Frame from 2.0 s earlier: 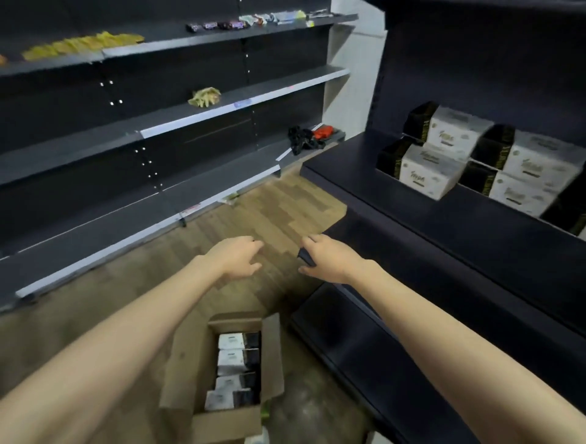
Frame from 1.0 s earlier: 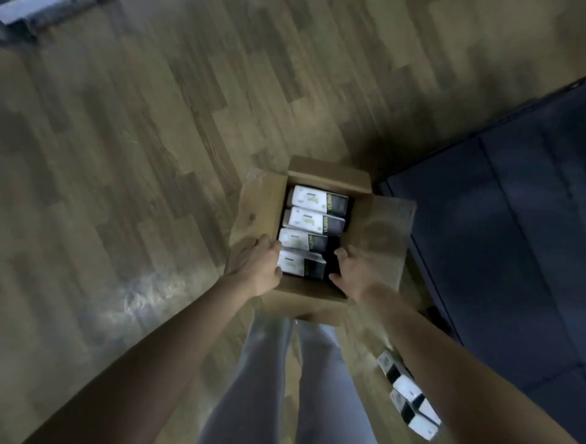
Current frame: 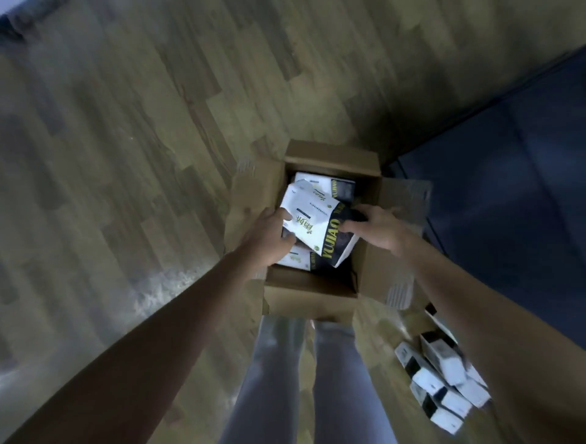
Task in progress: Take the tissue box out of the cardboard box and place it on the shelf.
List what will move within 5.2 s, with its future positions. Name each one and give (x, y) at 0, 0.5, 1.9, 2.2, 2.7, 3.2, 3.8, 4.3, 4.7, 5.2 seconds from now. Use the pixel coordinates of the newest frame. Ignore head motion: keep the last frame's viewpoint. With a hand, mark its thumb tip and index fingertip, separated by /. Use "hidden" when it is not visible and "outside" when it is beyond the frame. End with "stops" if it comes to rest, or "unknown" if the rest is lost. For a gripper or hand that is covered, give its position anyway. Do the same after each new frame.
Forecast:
white and black tissue pack: (320, 221) outside hidden hidden hidden hidden hidden hidden hidden hidden
white and black tissue pack: (300, 259) (300, 259) (300, 259) (300, 259) (300, 259) (300, 259) (300, 259) (300, 259) (306, 256) (319, 230)
left hand: (290, 230)/(289, 215) outside/(461, 8) unknown
right hand: (339, 223)/(343, 213) outside/(578, 138) unknown

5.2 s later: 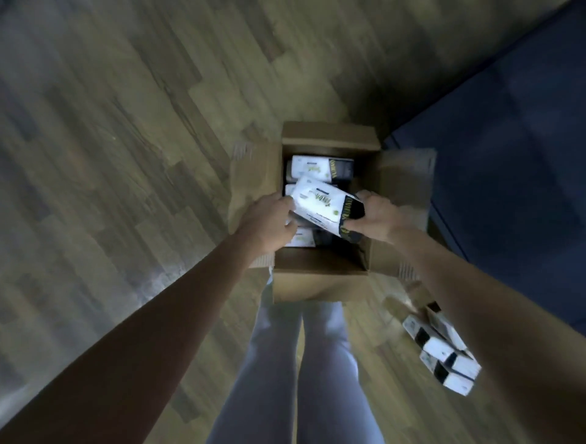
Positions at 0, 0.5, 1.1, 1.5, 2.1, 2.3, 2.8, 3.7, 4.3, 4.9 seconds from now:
white and black tissue pack: (327, 209) outside hidden hidden hidden hidden hidden hidden hidden hidden
left hand: (295, 218)/(294, 204) outside unknown
right hand: (343, 223)/(354, 201) outside unknown

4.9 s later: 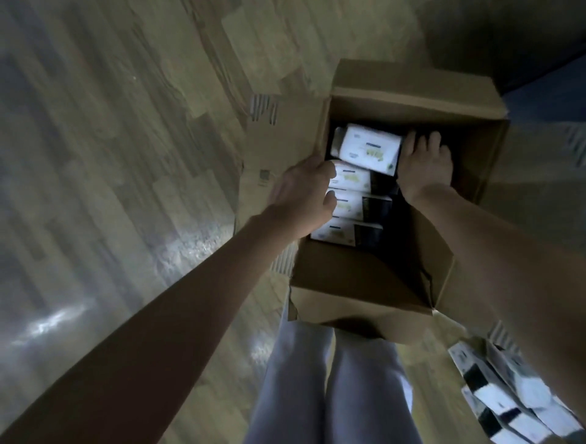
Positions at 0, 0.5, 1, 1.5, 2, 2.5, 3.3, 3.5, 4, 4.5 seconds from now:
white and black tissue pack: (385, 152) (396, 186) hidden hidden hidden hidden hidden hidden hidden hidden
left hand: (331, 184)/(328, 174) (339, 199)/(335, 180) unknown
right hand: (401, 173)/(417, 129) (423, 220)/(444, 181) unknown

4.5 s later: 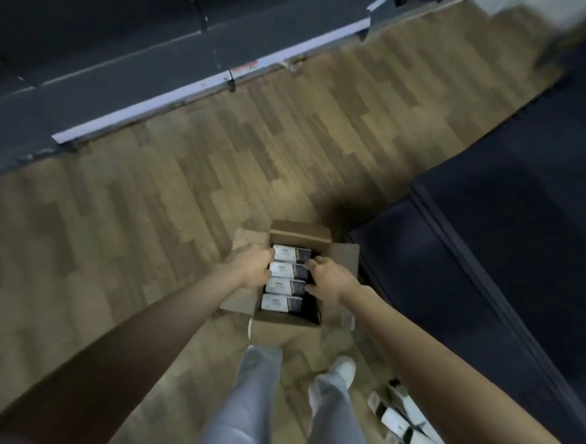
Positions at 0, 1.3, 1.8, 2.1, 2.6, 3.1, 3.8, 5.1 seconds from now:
white and black tissue pack: (285, 287) (286, 288) (304, 262) (341, 232) (519, 250) outside outside outside
left hand: (267, 266)/(266, 261) (261, 280)/(267, 279) (284, 261)/(288, 259) (321, 237)/(313, 245) (572, 298)/(545, 254) outside outside outside
right hand: (307, 282)/(308, 262) (294, 287)/(296, 278) (312, 264)/(321, 248) (366, 248)/(365, 251) outside outside unknown

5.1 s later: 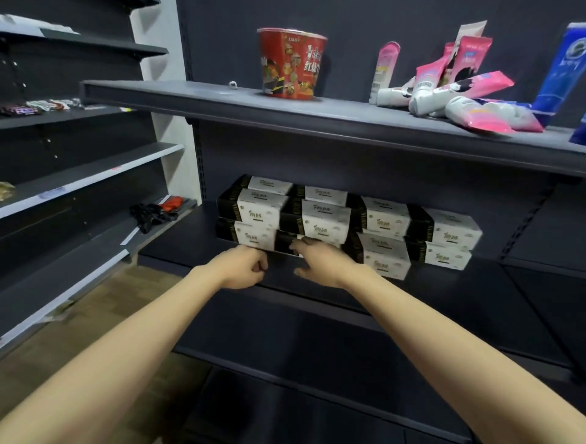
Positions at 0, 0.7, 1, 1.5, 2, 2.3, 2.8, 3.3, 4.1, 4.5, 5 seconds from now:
white and black tissue pack: outside outside outside outside outside outside outside (81, 353) (242, 288) (316, 278) (382, 256)
left hand: (262, 272)/(267, 267) outside/(6, 436) outside outside outside outside outside (77, 391)/(59, 387) (224, 266)/(230, 274) (311, 251)/(308, 262) (340, 248)/(335, 248)
right hand: (294, 268)/(290, 242) (71, 421)/(69, 392) outside outside outside outside outside (112, 362)/(120, 361) (268, 265)/(273, 248) (316, 306)/(325, 263) (381, 276)/(376, 236)

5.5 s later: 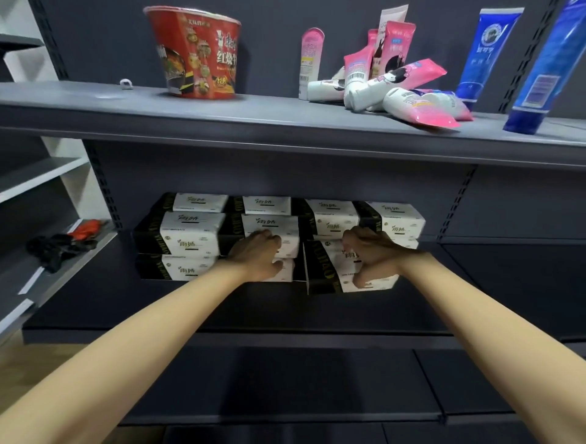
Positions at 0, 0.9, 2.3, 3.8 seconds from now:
white and black tissue pack: (350, 265) (342, 243) hidden hidden
left hand: (284, 258)/(280, 241) (244, 307)/(237, 290) outside outside
right hand: (356, 282)/(346, 252) (286, 273)/(282, 246) outside outside

